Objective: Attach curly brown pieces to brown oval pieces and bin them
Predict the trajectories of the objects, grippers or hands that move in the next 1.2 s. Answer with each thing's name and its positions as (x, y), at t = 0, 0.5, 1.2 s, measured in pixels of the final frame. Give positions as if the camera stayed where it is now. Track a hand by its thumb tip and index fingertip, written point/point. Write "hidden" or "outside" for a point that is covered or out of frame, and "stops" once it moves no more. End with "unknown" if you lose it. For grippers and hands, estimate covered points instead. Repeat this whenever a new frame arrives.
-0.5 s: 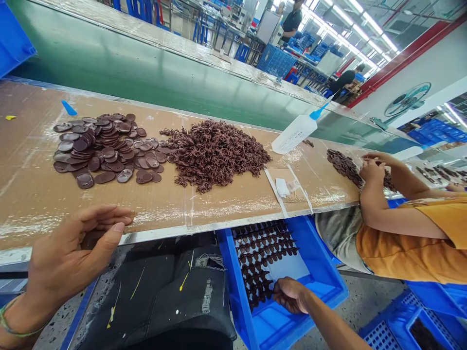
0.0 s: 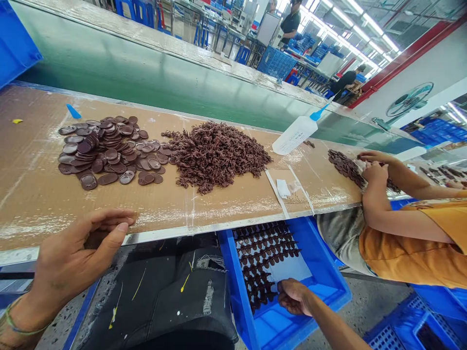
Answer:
left hand: (127, 222)/(127, 213) (134, 197)/(139, 193) (142, 191)/(147, 189)

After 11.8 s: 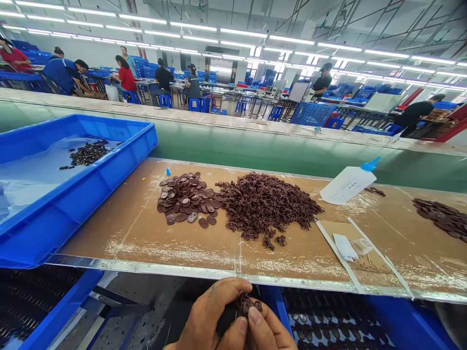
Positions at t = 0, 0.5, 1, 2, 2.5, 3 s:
brown oval with curly piece: (247, 304) (247, 303) (277, 314) outside hidden hidden
left hand: (236, 318)/(249, 287) (234, 318)/(245, 288) (216, 303)/(222, 280) (196, 261)/(193, 251) (196, 259)/(193, 250) (205, 239)/(203, 242)

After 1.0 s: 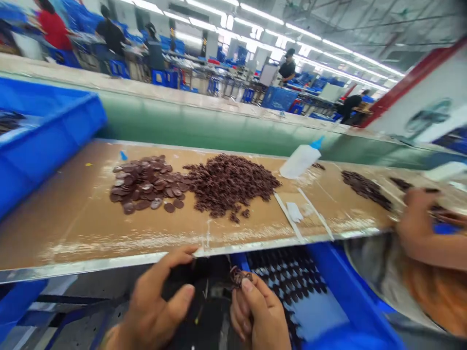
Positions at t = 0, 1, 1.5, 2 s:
brown oval with curly piece: (239, 278) (303, 320) hidden hidden
left hand: (183, 282)/(188, 260) (163, 247)/(160, 238) (163, 245)/(160, 237) (172, 224)/(172, 227)
right hand: (259, 280)/(252, 295) (298, 306)/(299, 314) unknown

